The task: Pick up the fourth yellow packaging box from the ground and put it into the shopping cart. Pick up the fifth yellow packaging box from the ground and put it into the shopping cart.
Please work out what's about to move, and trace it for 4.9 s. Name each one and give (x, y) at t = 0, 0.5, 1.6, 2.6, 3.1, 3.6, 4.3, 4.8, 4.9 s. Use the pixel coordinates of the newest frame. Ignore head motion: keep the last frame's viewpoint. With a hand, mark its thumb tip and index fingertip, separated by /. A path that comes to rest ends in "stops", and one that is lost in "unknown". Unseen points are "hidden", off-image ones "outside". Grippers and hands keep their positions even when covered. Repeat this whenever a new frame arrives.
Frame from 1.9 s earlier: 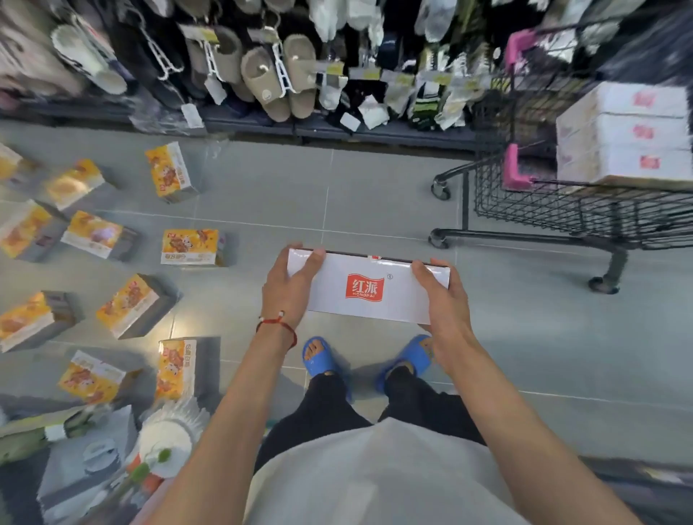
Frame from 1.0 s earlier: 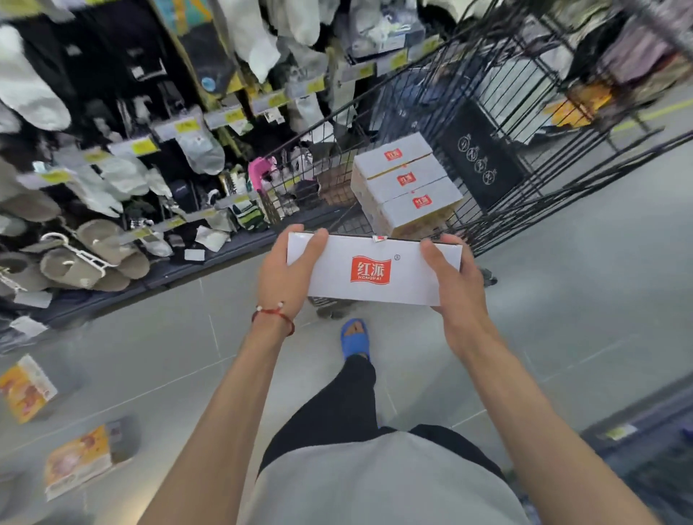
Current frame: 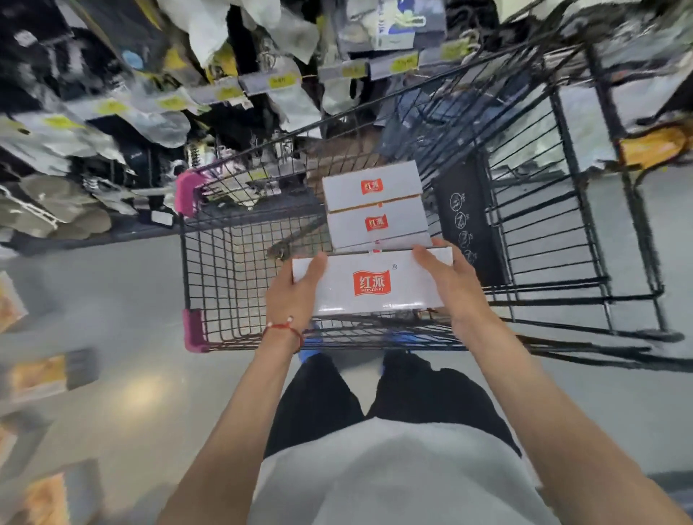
yellow and white snack box: (372, 281) (392, 304) (392, 306) (389, 306) (397, 299) (397, 289) (397, 289) (397, 289) hidden
left hand: (319, 254)/(317, 269) (347, 277)/(335, 286) (356, 277)/(347, 283) (351, 281)/(344, 285) (369, 282)/(344, 277) (354, 343)/(343, 328) outside outside outside
right hand: (417, 247)/(422, 240) (424, 263)/(429, 261) (404, 271)/(413, 265) (405, 276)/(412, 271) (421, 276)/(432, 264) (400, 317)/(392, 306) outside/(146, 514) outside outside

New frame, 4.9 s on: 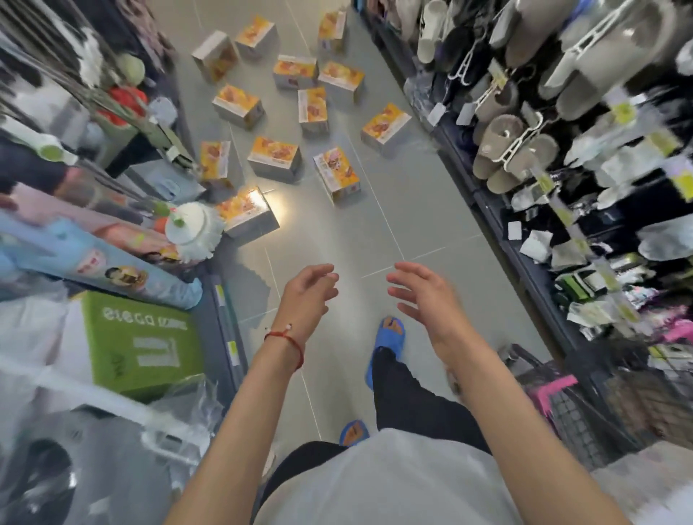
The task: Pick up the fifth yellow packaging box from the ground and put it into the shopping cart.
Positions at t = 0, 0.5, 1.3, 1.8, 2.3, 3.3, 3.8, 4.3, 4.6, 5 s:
yellow and white snack box: (337, 174) (337, 174) (337, 174) (337, 174) (337, 174) (336, 177) (334, 177) (337, 146) (340, 121) (346, 83)
left hand: (333, 275)/(337, 267) (338, 141)/(339, 142) (321, 35)/(324, 40) (320, 45)/(323, 49) (314, 97)/(318, 102) (344, 146)/(337, 156) (342, 143)/(333, 159) (340, 114)/(339, 122) (339, 86)/(339, 97) (344, 33)/(342, 56)
right hand: (395, 275)/(391, 266) (380, 134)/(377, 132) (366, 37)/(364, 35) (360, 45)/(358, 41) (351, 113)/(349, 122) (362, 170)/(357, 187) (358, 175)/(352, 177) (360, 139)/(359, 151) (370, 112)/(371, 117) (377, 71)/(385, 81)

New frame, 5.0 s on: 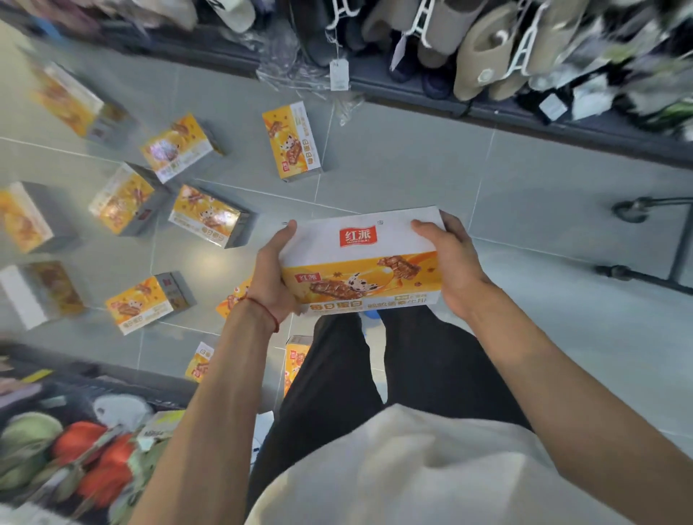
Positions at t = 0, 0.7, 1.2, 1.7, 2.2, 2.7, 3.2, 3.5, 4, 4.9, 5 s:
yellow and white snack box: (362, 261) (392, 282) (574, 329) outside outside outside outside outside outside outside outside
left hand: (296, 226)/(319, 243) (348, 235)/(338, 212) (572, 281)/(546, 252) outside outside outside outside outside outside outside outside
right hand: (414, 225)/(420, 213) (444, 297)/(465, 273) (629, 358)/(636, 332) outside outside outside outside outside outside outside outside

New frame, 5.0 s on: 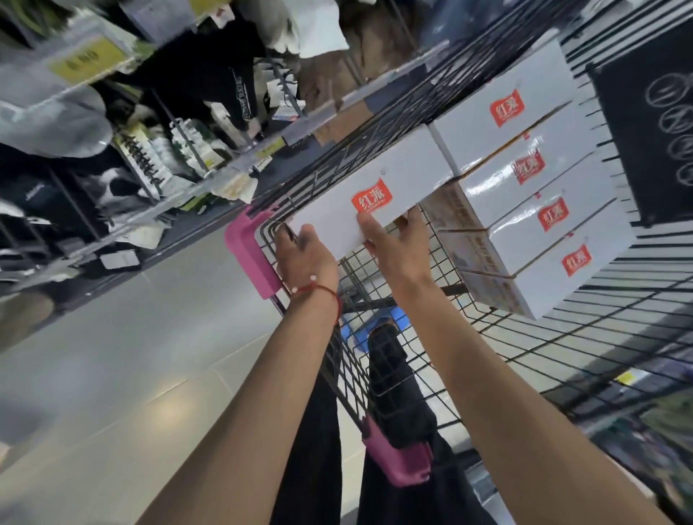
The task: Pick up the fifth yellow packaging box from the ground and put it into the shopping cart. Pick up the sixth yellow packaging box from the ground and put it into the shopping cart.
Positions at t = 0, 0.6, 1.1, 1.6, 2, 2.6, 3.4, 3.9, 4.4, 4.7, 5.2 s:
yellow and white snack box: (370, 197) (376, 208) (385, 230) (385, 230) (385, 230) hidden hidden hidden hidden hidden hidden
left hand: (299, 228)/(284, 225) (330, 265)/(306, 254) (379, 517)/(373, 482) outside outside outside outside outside outside outside outside
right hand: (354, 211)/(379, 200) (378, 269)/(379, 254) (441, 458)/(437, 433) outside outside outside outside outside outside outside outside

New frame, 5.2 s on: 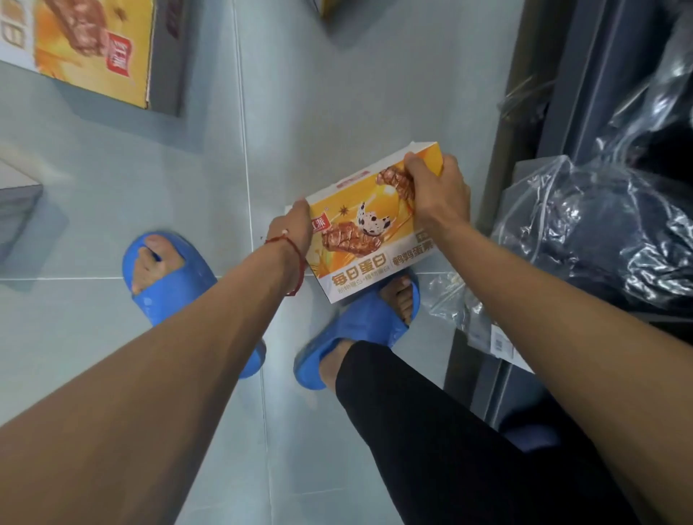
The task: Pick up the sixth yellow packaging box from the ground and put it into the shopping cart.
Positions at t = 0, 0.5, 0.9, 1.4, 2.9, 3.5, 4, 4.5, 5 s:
yellow and white snack box: (370, 220) (325, 207) (280, 209) (281, 221) hidden hidden hidden hidden hidden
left hand: (305, 204)/(323, 221) (239, 222)/(239, 224) (209, 191)/(183, 204) (228, 198)/(179, 172) unknown
right hand: (412, 149)/(421, 162) (357, 174)/(411, 161) (305, 209)/(357, 164) (315, 223)/(356, 177) unknown

